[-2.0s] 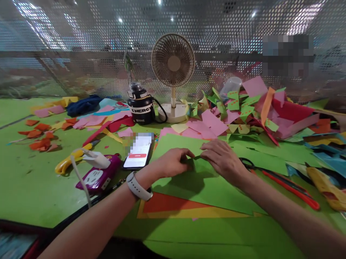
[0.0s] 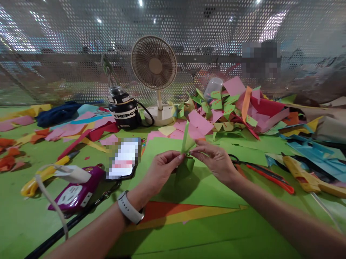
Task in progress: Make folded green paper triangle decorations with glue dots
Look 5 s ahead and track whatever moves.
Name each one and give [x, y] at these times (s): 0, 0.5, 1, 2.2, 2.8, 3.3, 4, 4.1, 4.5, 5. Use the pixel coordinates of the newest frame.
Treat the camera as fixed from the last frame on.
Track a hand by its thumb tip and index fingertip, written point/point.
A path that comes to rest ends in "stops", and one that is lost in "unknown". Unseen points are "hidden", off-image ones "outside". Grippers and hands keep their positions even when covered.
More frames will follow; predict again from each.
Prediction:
folded green paper decoration: [187, 152] [188, 163] [190, 163] [190, 164] [189, 166] [188, 168] [187, 171] [187, 171] [186, 172] [188, 166]
left hand: [187, 157]/[186, 158] [190, 159]/[184, 166] [191, 160]/[187, 164] [193, 164]/[182, 171] [192, 164]/[179, 172] [192, 164]/[180, 170] [193, 166]/[189, 169] [193, 167]/[190, 168] [190, 168]/[190, 168] [189, 164]/[185, 165]
right hand: [192, 154]/[189, 153] [191, 156]/[190, 157] [191, 156]/[192, 154] [189, 158]/[196, 150] [189, 159]/[194, 149] [191, 152]/[194, 157] [186, 160]/[195, 165] [186, 159]/[194, 165] [185, 161]/[193, 165] [189, 154]/[195, 159]

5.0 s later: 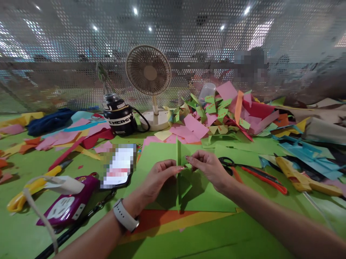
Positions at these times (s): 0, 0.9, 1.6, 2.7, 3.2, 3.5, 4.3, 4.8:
folded green paper decoration: [184, 171] [182, 155] [179, 162] [178, 163] [179, 162] [179, 164] [180, 168] [179, 169]
left hand: [184, 169]/[181, 170] [186, 167]/[181, 165] [184, 164]/[177, 167] [181, 163]/[176, 168] [180, 163]/[176, 166] [182, 165]/[176, 168] [182, 166]/[176, 170] [179, 166]/[173, 170]
right hand: [184, 158]/[191, 164] [181, 165]/[190, 166] [183, 165]/[184, 164] [185, 166]/[181, 161] [186, 167]/[182, 163] [187, 169]/[182, 166] [188, 174]/[184, 171] [188, 175]/[184, 173]

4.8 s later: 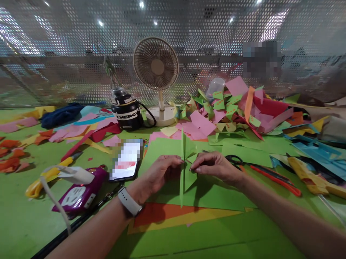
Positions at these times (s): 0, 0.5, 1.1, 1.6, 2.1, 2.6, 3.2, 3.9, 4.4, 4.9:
folded green paper decoration: [187, 165] [186, 165] [187, 164] [186, 164] [186, 164] [186, 170] [187, 173] stops
left hand: [187, 162]/[180, 166] [195, 165]/[180, 172] [193, 164]/[184, 168] [193, 164]/[183, 169] [192, 165]/[183, 169] [189, 169]/[179, 173] [186, 171]/[176, 173] [189, 173]/[178, 176] [187, 174]/[180, 176] [190, 168]/[183, 172]
right hand: [196, 172]/[192, 170] [195, 175]/[191, 174] [188, 170]/[195, 174] [190, 167]/[195, 176] [190, 167]/[193, 176] [189, 172]/[194, 179] [193, 174]/[196, 181] [192, 177]/[193, 179] [195, 175]/[195, 178] [191, 165]/[197, 174]

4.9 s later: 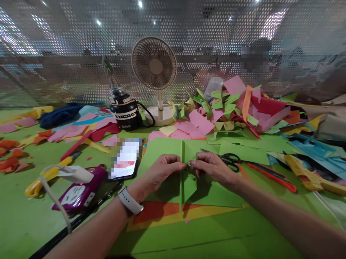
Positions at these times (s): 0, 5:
folded green paper decoration: [187, 171] [177, 175]

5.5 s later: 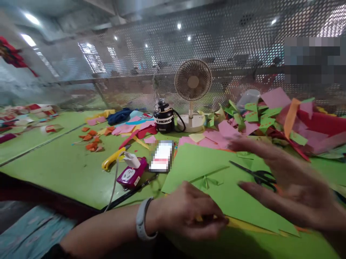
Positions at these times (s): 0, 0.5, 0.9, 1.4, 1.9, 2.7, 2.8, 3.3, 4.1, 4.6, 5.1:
folded green paper decoration: [205, 178] [206, 176] [208, 171] [212, 167] [217, 171] [213, 163] [214, 164] [214, 179] [210, 157] [206, 161] [200, 157]
left hand: [222, 227]/[225, 231] [202, 176]/[197, 173] [210, 168]/[207, 173] [217, 165]/[209, 166] [223, 170]/[213, 175] [216, 162]/[210, 165] [215, 162]/[211, 166] [220, 175]/[212, 179] [212, 158]/[213, 161] [212, 160]/[212, 161] [204, 151]/[203, 153]
right hand: [241, 182]/[237, 144] [215, 172]/[210, 171] [219, 165]/[208, 167] [217, 158]/[218, 162] [217, 158]/[222, 168] [217, 163]/[223, 172] [217, 163]/[223, 172] [240, 144]/[234, 145] [218, 162]/[218, 164] [208, 169]/[210, 170] [215, 176]/[215, 176]

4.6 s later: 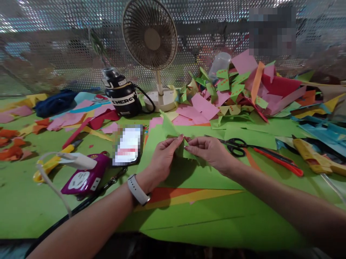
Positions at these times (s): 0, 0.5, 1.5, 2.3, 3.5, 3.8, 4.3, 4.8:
folded green paper decoration: [181, 140] [174, 137] [177, 137] [179, 136] [177, 137] [176, 136] stops
left hand: [187, 137]/[187, 139] [177, 129]/[177, 132] [188, 140]/[187, 140] [192, 145]/[191, 145] [192, 146]/[190, 147] [190, 145]/[187, 145] [190, 143]/[185, 143] [189, 142]/[184, 144]
right hand: [183, 149]/[186, 149] [192, 154]/[192, 154] [192, 147]/[192, 150] [189, 147]/[194, 151] [188, 149]/[192, 153] [188, 148]/[191, 153] [192, 145]/[191, 150] [193, 143]/[193, 147]

